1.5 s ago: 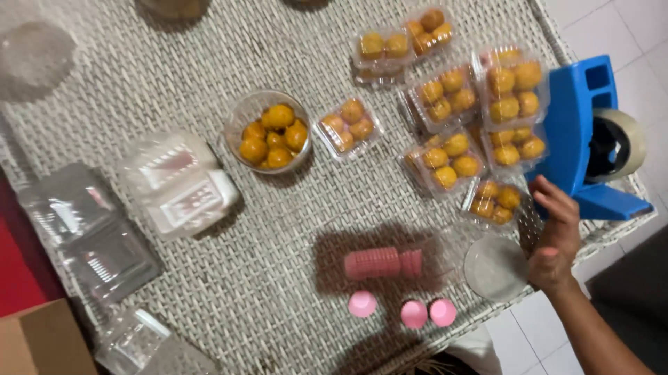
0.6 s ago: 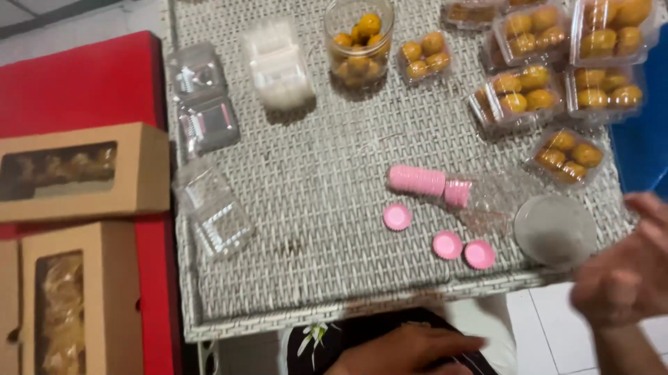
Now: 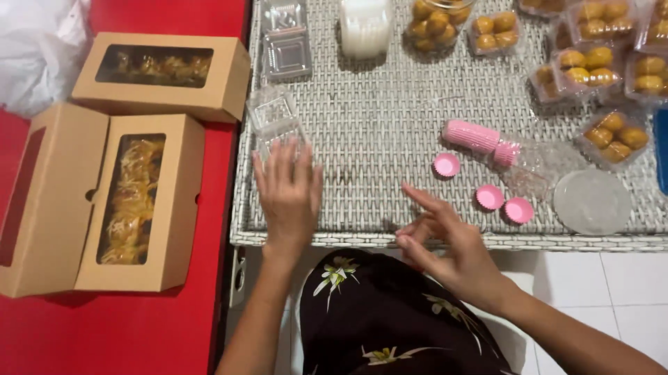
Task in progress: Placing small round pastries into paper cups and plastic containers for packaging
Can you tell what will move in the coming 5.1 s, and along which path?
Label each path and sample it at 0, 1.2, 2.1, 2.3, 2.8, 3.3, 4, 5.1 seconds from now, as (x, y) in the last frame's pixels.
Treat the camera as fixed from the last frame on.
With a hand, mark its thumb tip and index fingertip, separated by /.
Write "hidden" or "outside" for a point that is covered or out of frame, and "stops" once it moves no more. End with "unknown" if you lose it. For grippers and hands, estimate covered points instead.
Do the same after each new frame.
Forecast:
clear plastic clamshell container: (278, 123) (373, 177) (366, 143) (369, 148) (383, 163) (382, 163) (381, 160) (318, 124)
left hand: (323, 171)/(312, 147) (365, 229)/(366, 215) (392, 170)/(320, 103) (388, 157)/(339, 89) (388, 145)/(370, 95) (376, 133)/(370, 101) (395, 141)/(371, 99) (354, 121)/(360, 108)
right hand: (404, 246)/(404, 189) (394, 144)/(392, 131) (395, 133)/(398, 112) (393, 157)/(395, 132) (384, 170)/(387, 158) (385, 160)/(384, 157) (388, 155)/(390, 157) (425, 103)/(420, 108)

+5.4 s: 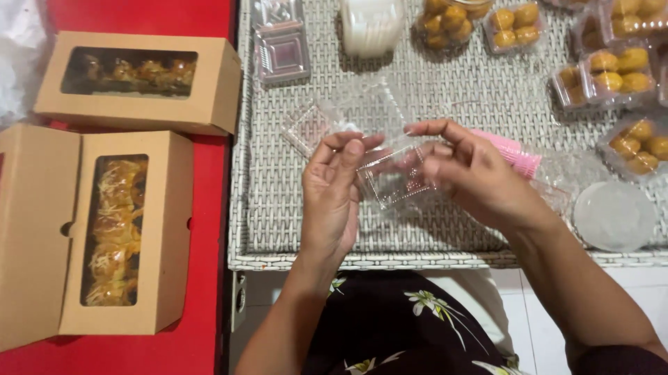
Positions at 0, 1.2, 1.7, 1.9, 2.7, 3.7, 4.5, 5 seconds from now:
clear plastic clamshell container: (382, 144) (401, 143) (399, 155) stops
pink paper cup: hidden (468, 180) (462, 187) (446, 207) (440, 218) (427, 211) (379, 193) (353, 192)
pale pink paper cup: hidden hidden hidden hidden hidden (443, 209) (475, 191) (475, 191)
pink paper cup: hidden (507, 209) (495, 213) (490, 216) stops
left hand: (356, 144)/(356, 136) (448, 212)/(452, 182) (461, 210)/(447, 164) (450, 212)/(453, 178) (441, 216)/(449, 184) (435, 221)/(436, 187) (377, 193)/(382, 171) (348, 192)/(358, 170)
right hand: (425, 164)/(410, 134) (491, 226)/(505, 208) (470, 209)/(464, 197) (459, 222)/(443, 208) (455, 221)/(437, 211) (452, 213)/(459, 208) (502, 30)/(498, 22) outside

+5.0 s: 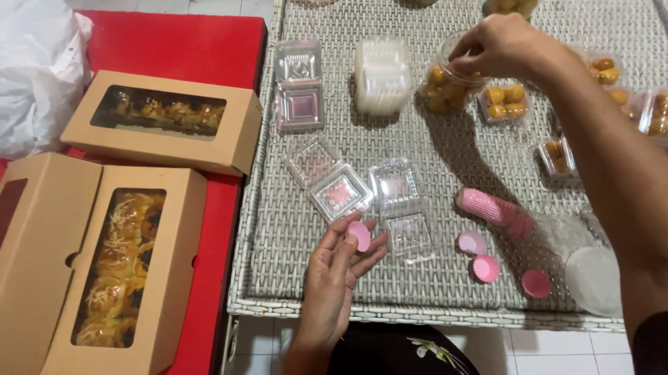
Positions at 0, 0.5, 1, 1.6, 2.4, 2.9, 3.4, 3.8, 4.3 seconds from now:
pink paper cup: (358, 235) (355, 231) (354, 223) (372, 221) (385, 237) (377, 226) (386, 221) (370, 217) (371, 224)
round golden pastry: hidden (460, 63) (458, 57) (436, 170) (388, 227) (431, 205) (428, 212) (418, 220) (429, 208)
left hand: (354, 236)/(363, 215) (350, 229)/(358, 211) (347, 223)/(354, 202) (365, 223)/(373, 197) (372, 226)/(385, 202) (374, 241)/(375, 202) (379, 227)/(382, 210) (364, 225)/(361, 209) (363, 230)/(357, 218)
right hand: (459, 65)/(456, 62) (459, 74)/(449, 68) (466, 67)/(462, 60) (459, 187)/(431, 175) (403, 249)/(385, 212) (444, 231)/(428, 197) (441, 236)/(421, 204) (429, 237)/(420, 211) (440, 231)/(433, 203)

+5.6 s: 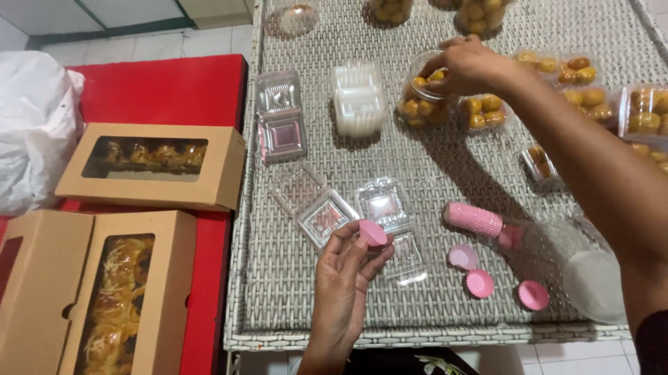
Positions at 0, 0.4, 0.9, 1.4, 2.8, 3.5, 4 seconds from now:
stack of open clear clamshell containers: (280, 116) (280, 116) (280, 116) (280, 116) outside (340, 2) (279, 111)
pink paper cup: (373, 233) (387, 236) (406, 248) (376, 251) (357, 257) (344, 256) (231, 186)
left hand: (364, 239)/(363, 224) (385, 241)/(379, 226) (401, 259)/(402, 236) (365, 256)/(371, 240) (344, 264)/(349, 245) (332, 264)/(339, 245) (222, 197)/(185, 181)
right hand: (428, 92)/(422, 79) (447, 168)/(436, 147) (421, 273)/(421, 265) (348, 169)/(330, 156) outside (406, 13)/(402, 10) (299, 120)/(297, 122)

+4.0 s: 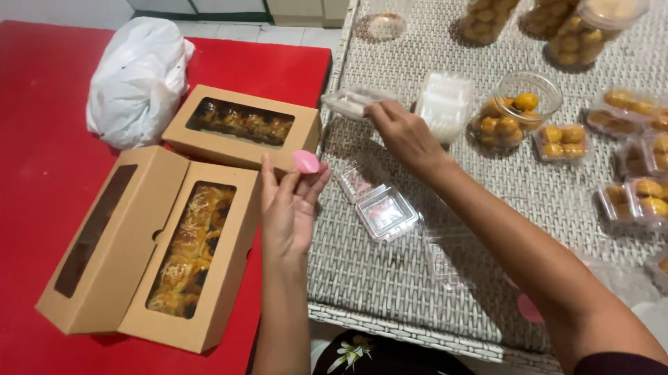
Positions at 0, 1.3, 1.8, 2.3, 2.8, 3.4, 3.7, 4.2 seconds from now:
pink paper cup: (306, 161) (411, 246) (414, 254) (415, 262) (406, 273) (349, 256) (364, 252) (364, 252)
pale pink paper cup: hidden hidden hidden hidden hidden (437, 276) (445, 266) (415, 278)
left hand: (298, 168)/(266, 149) (404, 249)/(408, 226) (414, 262)/(409, 231) (412, 282)/(407, 241) (412, 282)/(415, 258) (357, 252)/(355, 240) (356, 252)/(354, 232) (407, 268)/(421, 257)
right hand: (375, 116)/(372, 117) (416, 251)/(418, 244) (419, 260)/(424, 258) (419, 272)/(417, 263) (417, 278)/(419, 276) (447, 279)/(449, 282) (455, 272)/(456, 274) (437, 317)/(460, 308)

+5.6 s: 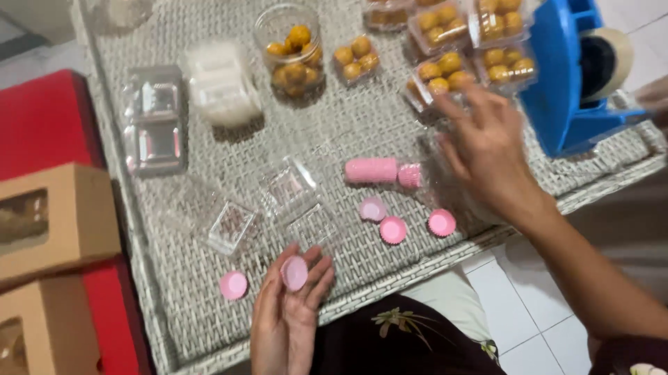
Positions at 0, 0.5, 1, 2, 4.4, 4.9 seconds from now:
pale pink paper cup: (294, 273) (288, 274) (283, 275) (261, 316) (284, 246) (297, 250)
round golden pastry: hidden hidden hidden hidden (284, 61) (299, 255)
left hand: (276, 275)/(297, 251) (270, 276)/(292, 251) (264, 277)/(285, 252) (239, 317)/(264, 291) (259, 245)/(290, 222) (276, 247)/(303, 226)
right hand: (436, 141)/(430, 99) (362, 130)/(345, 78) (389, 199)/(381, 184) (375, 224)/(364, 210) (311, 101)/(298, 66) (320, 269)/(291, 243)

